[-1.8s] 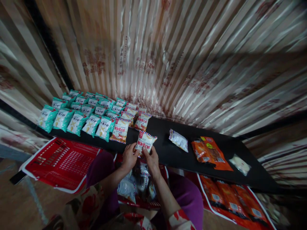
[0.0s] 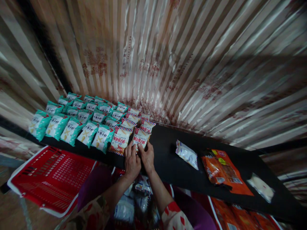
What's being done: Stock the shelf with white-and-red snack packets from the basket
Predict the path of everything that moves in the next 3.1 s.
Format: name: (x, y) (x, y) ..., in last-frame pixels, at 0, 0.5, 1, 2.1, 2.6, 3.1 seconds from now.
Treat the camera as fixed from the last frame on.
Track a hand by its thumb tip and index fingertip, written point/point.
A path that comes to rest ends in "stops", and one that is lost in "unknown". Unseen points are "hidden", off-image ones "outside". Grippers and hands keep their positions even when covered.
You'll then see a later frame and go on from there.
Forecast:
left hand: (136, 156)/(137, 144) (136, 156)/(136, 143) (136, 156)/(136, 143) (137, 157)/(140, 146) (138, 162)/(143, 156) (143, 185)/(146, 178)
right hand: (140, 144)/(144, 140) (150, 140)/(147, 138) (150, 138)/(149, 135) (143, 146)/(145, 142) (146, 158)/(147, 153) (146, 181)/(142, 171)

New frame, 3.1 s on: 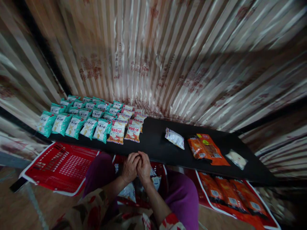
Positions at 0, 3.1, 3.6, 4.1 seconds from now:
white-and-red snack packet: hidden (141, 186) (140, 194) (138, 194)
left hand: (139, 162)/(142, 158) (134, 199)/(140, 184) (134, 204)/(140, 192) (139, 206)/(139, 187)
right hand: (141, 160)/(137, 153) (148, 175)/(145, 178) (143, 180)/(142, 182) (141, 179)/(140, 185)

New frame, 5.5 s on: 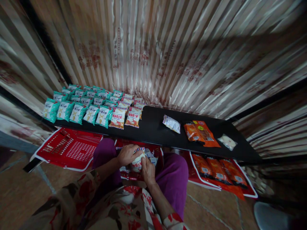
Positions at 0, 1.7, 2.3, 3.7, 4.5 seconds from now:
white-and-red snack packet: (138, 160) (138, 144) (136, 135) (135, 119) (134, 118)
left hand: (142, 151)/(139, 152) (135, 147)/(135, 142) (132, 140)/(132, 135) (130, 138)/(132, 128) (130, 137)/(131, 127)

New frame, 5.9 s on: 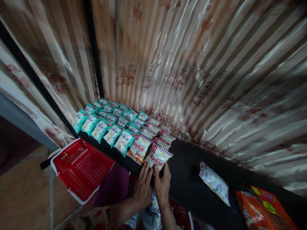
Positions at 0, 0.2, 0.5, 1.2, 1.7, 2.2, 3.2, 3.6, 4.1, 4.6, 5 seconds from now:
left hand: (149, 184)/(153, 169) (150, 185)/(152, 169) (150, 190)/(152, 171) (144, 197)/(151, 174) (108, 154)/(117, 146) (93, 124)/(98, 119) (103, 114)/(107, 114) (107, 112)/(109, 113) (107, 112)/(109, 113) (108, 110)/(113, 109) (114, 106)/(118, 106)
right hand: (157, 167)/(165, 161) (155, 167)/(164, 161) (154, 169)/(164, 163) (161, 176)/(168, 170) (148, 166)/(151, 159) (126, 159)/(129, 155) (104, 132)/(105, 131) (111, 120)/(111, 118) stops

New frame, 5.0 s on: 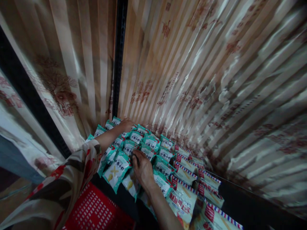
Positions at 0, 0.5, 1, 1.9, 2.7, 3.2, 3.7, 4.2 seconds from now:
right hand: (135, 156)/(131, 151) (136, 156)/(132, 152) (136, 157)/(132, 152) (130, 161)/(127, 156) (132, 153)/(133, 148) (138, 151)/(136, 146) (148, 148)/(145, 142) (154, 145)/(152, 141)

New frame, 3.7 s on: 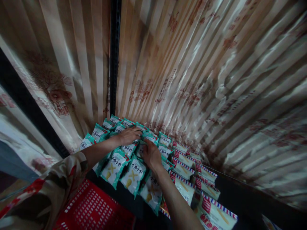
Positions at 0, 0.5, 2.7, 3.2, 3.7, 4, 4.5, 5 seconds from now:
left hand: (136, 139)/(140, 141) (135, 138)/(138, 141) (146, 134)/(146, 136) (145, 134)/(146, 135) (145, 134)/(145, 135) (145, 134)/(145, 135) (146, 133)/(147, 134) (149, 151)/(149, 154)
right hand: (146, 146)/(143, 140) (153, 142)/(150, 138) unknown

